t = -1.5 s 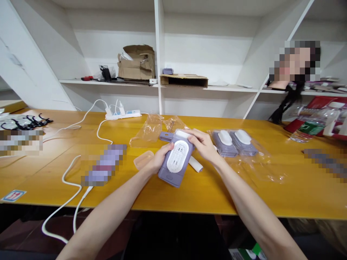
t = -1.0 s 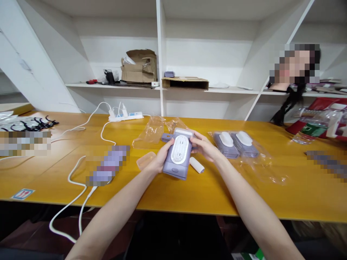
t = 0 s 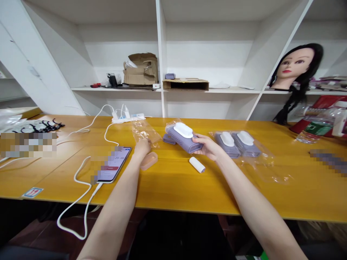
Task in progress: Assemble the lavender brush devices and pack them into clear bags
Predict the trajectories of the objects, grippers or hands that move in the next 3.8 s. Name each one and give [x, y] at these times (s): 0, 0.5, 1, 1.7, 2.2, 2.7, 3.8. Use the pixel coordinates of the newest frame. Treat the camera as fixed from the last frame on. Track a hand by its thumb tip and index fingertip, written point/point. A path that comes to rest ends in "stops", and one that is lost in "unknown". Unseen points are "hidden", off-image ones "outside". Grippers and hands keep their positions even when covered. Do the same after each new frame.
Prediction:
lavender brush device with white oval handle: [184, 137] [176, 141] [180, 146] [180, 149] [179, 152] [177, 149] [168, 139]
clear plastic bag: [155, 129] [156, 127] [150, 127] [159, 129] [162, 130] [160, 133] [167, 136]
translucent plastic cover: [170, 129] [159, 133] [164, 140] hidden hidden hidden hidden
right hand: [191, 140]/[189, 136] [190, 144]/[184, 137] [191, 147]/[185, 139] [183, 150]/[185, 134] [178, 154]/[183, 136] [182, 146]/[185, 135] [178, 151]/[180, 135]

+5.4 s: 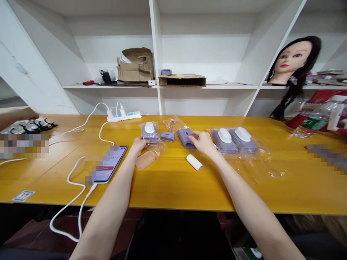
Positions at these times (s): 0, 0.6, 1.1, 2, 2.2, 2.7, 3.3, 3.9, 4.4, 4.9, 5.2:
lavender end cap with spring: [168, 136] [168, 136] [168, 136] [172, 130] [172, 133] [169, 145] [174, 144] [181, 137] [194, 140] [202, 137] [205, 134]
translucent plastic cover: [145, 160] [144, 162] [158, 163] [177, 164] stops
left hand: [150, 141]/[149, 140] [151, 152]/[145, 147] unknown
right hand: [190, 137]/[188, 135] [197, 135]/[196, 134] [197, 134]/[197, 133] [184, 144]/[187, 139] [188, 141]/[188, 136] [184, 143]/[186, 137] [183, 146]/[181, 138] [184, 132]/[180, 128] [195, 127]/[192, 132] [201, 129]/[199, 130] [205, 125]/[203, 124]

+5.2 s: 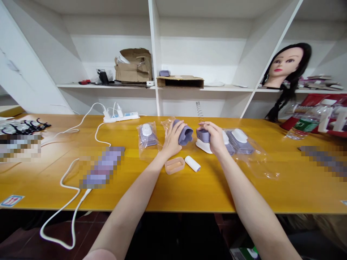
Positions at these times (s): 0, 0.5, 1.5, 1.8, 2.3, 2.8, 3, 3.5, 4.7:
lavender brush body with two slots: [183, 134] [160, 128] [177, 141] [177, 143] [178, 141] [176, 128] [170, 133] [168, 136] [165, 128]
lavender end cap with spring: [203, 135] [205, 137] [197, 142] [197, 142] [197, 144] [197, 144] [189, 148] [190, 141] [184, 143]
left hand: [180, 141]/[186, 124] [159, 138]/[161, 117] [176, 152]/[182, 131] [177, 154]/[182, 132] [174, 150]/[184, 131] [172, 133]/[162, 119] [174, 135]/[176, 130] [173, 137]/[177, 134] [169, 133]/[165, 128]
right hand: [204, 126]/[201, 126] [200, 135]/[194, 135] [197, 131]/[190, 120] [199, 132]/[192, 119] [188, 134]/[186, 131] [189, 134]/[185, 130] [186, 134]/[183, 132] [191, 140]/[193, 127] [184, 148]/[184, 135]

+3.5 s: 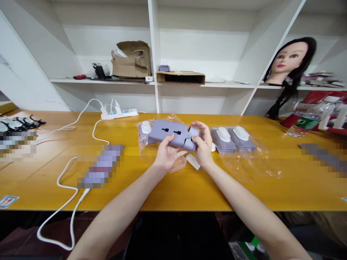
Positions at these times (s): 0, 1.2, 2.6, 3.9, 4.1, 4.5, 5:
lavender brush body with two slots: [169, 134] [166, 126] [166, 127] [173, 130] [171, 129] [172, 130] [174, 130]
lavender end cap with spring: [192, 139] [186, 141] [187, 141] [189, 148] stops
left hand: [174, 135]/[178, 131] [171, 130]/[166, 126] [171, 131]/[167, 127] [176, 135]/[174, 130] [176, 135]/[174, 128] [175, 135]/[173, 130] [179, 136]/[178, 132]
right hand: [193, 137]/[196, 124] [186, 146]/[185, 133] [187, 146]/[187, 132] [185, 151]/[183, 136] [186, 150]/[183, 137] [185, 148]/[183, 135] [186, 143]/[186, 127]

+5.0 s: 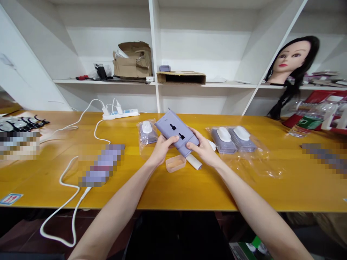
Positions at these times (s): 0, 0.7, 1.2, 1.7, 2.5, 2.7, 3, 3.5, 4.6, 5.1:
lavender brush body with two slots: [174, 130] [170, 130] [170, 131] [170, 132] [171, 131] [170, 130] [171, 130] [172, 130] [165, 133] [165, 133]
left hand: [179, 136]/[178, 132] [176, 133]/[173, 130] [175, 132]/[172, 129] [175, 133]/[172, 129] [174, 130]/[173, 127] [172, 129]/[171, 127] [177, 133]/[174, 129] [174, 131]/[172, 127] [168, 132]/[173, 127] [164, 130]/[171, 124]
right hand: [186, 143]/[186, 127] [179, 153]/[189, 127] [180, 153]/[189, 127] [177, 153]/[190, 130] [179, 150]/[190, 126] [179, 152]/[189, 128] [180, 151]/[192, 127] [185, 142]/[189, 131] [176, 156]/[188, 134] [174, 156]/[186, 135]

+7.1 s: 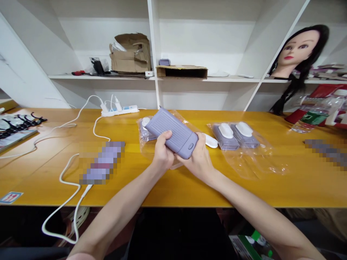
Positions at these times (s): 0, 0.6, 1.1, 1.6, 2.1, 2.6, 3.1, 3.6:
lavender brush body with two slots: [170, 131] [167, 128] [169, 131] [163, 129] [168, 133] [167, 130] [172, 137] [171, 136]
lavender end cap with spring: [189, 145] [188, 142] [188, 149] [183, 141] [189, 147] [187, 143] [186, 155] [184, 155]
left hand: [170, 130]/[173, 127] [166, 128]/[171, 118] [167, 127]/[167, 126] [162, 126]/[167, 119] [175, 136]/[174, 120] [168, 131]/[173, 120] [172, 140]/[175, 120] [173, 142]/[179, 120]
right hand: [176, 153]/[193, 133] [181, 147]/[186, 135] [179, 153]/[180, 143] [175, 153]/[186, 129] [175, 159]/[186, 135] [177, 153]/[185, 132] [186, 161]/[181, 153] [182, 161]/[178, 148]

